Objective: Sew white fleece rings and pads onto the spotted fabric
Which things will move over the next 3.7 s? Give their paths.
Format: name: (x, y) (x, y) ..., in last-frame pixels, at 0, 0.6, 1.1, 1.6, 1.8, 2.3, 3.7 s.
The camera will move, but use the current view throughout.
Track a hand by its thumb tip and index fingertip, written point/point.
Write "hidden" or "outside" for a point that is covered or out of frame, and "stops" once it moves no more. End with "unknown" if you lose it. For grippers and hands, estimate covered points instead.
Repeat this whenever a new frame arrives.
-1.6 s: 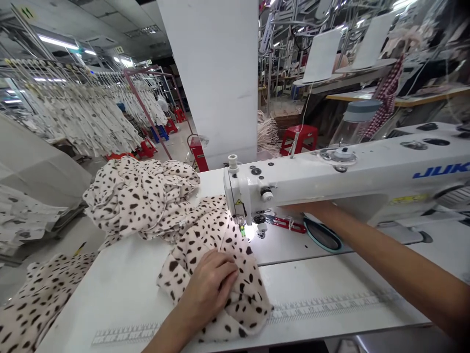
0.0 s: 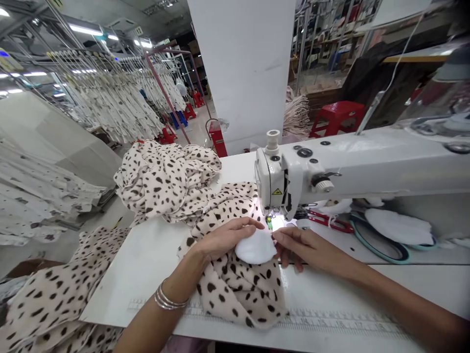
white-rimmed round fleece pad: (256, 246) (249, 235) (253, 257) (252, 255) (251, 257) hidden hidden
white-rimmed round fleece pad: (399, 227) (402, 225) (415, 243) (313, 273) (278, 272) (251, 263) (253, 262)
left hand: (259, 229)/(266, 230) (259, 235)/(260, 232) (253, 261)/(266, 233) (260, 242)/(261, 243) (265, 240)/(264, 236) (251, 222)/(283, 247) (265, 272)/(274, 241)
right hand: (274, 236)/(271, 251) (418, 224)/(422, 223) (400, 242)/(405, 235) (333, 276)/(321, 269) (288, 275)/(277, 265) (258, 252)/(261, 242) (261, 247)/(258, 241)

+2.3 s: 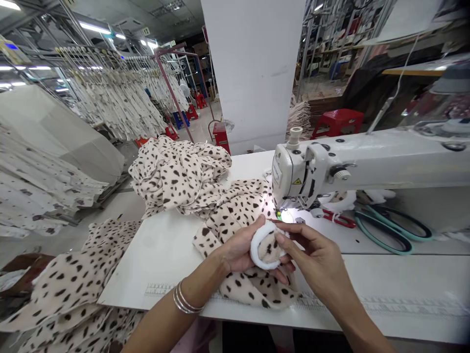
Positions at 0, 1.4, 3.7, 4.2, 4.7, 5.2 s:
white-rimmed round fleece pad: (269, 246) (270, 245) (302, 291) (302, 305) (305, 314) (306, 325)
large teal-handled scissors: (380, 222) (380, 222) hidden hidden outside outside
left hand: (266, 210)/(297, 233) (283, 252)/(288, 228) (324, 313)/(339, 312) (323, 330)/(317, 330) (326, 339)/(313, 328) outside/(320, 350)

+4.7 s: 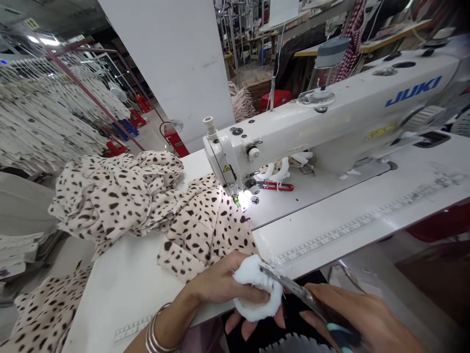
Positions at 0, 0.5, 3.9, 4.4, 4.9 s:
white-rimmed round fleece pad: (258, 288) (261, 295) (262, 275) (257, 272) (248, 256)
large teal-handled scissors: (316, 306) (314, 312) hidden hidden (336, 223)
left hand: (273, 302)/(268, 295) (277, 315)/(276, 312) (274, 278)/(273, 274) (270, 270)/(270, 268) (259, 259)/(267, 238)
right hand: (307, 313)/(301, 305) (302, 315)/(295, 315) unknown

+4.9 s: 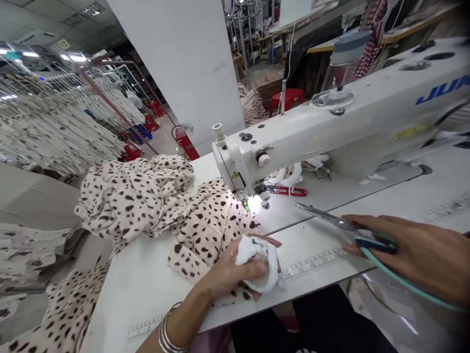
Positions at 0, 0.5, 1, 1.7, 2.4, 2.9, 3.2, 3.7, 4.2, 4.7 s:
white-rimmed round fleece pad: hidden hidden hidden (243, 239) (245, 240) (229, 232) (228, 230) (245, 230) (246, 228) (246, 226)
white-rimmed round fleece pad: (258, 263) (265, 255) (271, 251) (319, 209) stops
large teal-handled scissors: (356, 232) (357, 198) stops
left hand: (269, 269)/(278, 247) (268, 268)/(274, 243) (261, 243)/(271, 232) (248, 230)/(246, 232) (249, 230)/(251, 225) (231, 219)/(235, 225) (229, 217)/(233, 223) (247, 216)/(247, 224) stops
right hand: (348, 241)/(341, 222) (287, 244)/(282, 224) (272, 251)/(271, 233) (262, 232)/(251, 220) (253, 229)/(259, 239) (259, 258)/(254, 250) (265, 264)/(258, 260) (260, 255)/(263, 259) (261, 251)/(267, 260) (260, 221)/(256, 223)

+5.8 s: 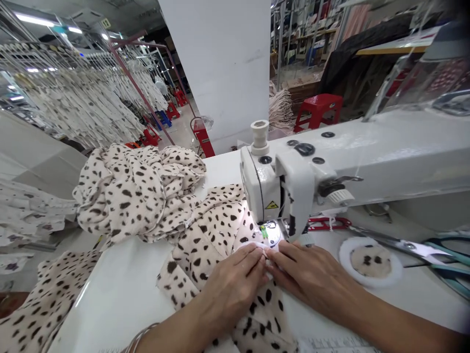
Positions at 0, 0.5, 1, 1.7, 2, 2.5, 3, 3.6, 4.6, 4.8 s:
cream spotted fleece garment: (207, 233) (210, 231) (210, 232) (209, 230) (209, 232) (209, 232) (208, 229) (207, 224) stops
white-rimmed round fleece pad: (257, 255) (258, 247) (257, 244) (255, 243) (256, 242) (257, 241) (255, 239) (252, 234) (250, 230) (248, 228)
left hand: (271, 274)/(271, 261) (273, 259)/(270, 260) (270, 256)/(267, 259) (267, 253)/(267, 257) (267, 251)/(267, 257) (267, 251)/(266, 255) (263, 245)/(261, 251) (257, 251)/(269, 247) (261, 245)/(266, 240) (262, 248)/(267, 244)
right hand: (275, 263)/(271, 257) (283, 255)/(274, 243) (287, 253)/(273, 242) (285, 259)/(272, 250) (280, 256)/(272, 251) (279, 257)/(270, 249) (279, 257)/(268, 245) (284, 291)/(269, 286) (280, 276)/(265, 279) (280, 277)/(266, 280)

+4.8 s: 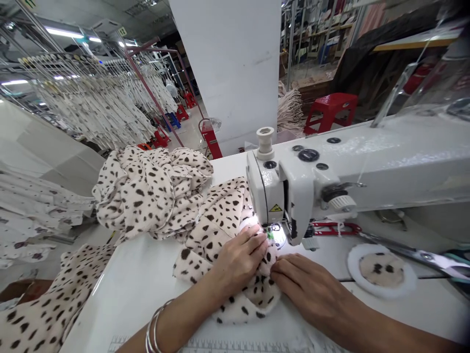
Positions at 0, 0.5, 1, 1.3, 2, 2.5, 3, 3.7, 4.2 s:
cream spotted fleece garment: (214, 222) (216, 220) (211, 226) (211, 224) (204, 230) (195, 248) (209, 249) (205, 274) (202, 273)
white-rimmed round fleece pad: (253, 228) (253, 226) (251, 226) (250, 225) (251, 245) (240, 282) (239, 291) (209, 252) hidden
left hand: (267, 248)/(272, 245) (263, 239)/(263, 248) (262, 237)/(265, 247) (262, 237)/(264, 248) (245, 239)/(242, 248) (232, 285)/(235, 270) (223, 290)/(220, 293) (210, 236)/(215, 228) (217, 275)/(235, 255)
right hand: (284, 277)/(270, 279) (284, 272)/(270, 273) (284, 278)/(269, 276) (285, 275)/(268, 277) (272, 300)/(276, 302) (248, 295)/(263, 280) (269, 292)/(257, 293) (259, 297)/(249, 274) (233, 346)/outside

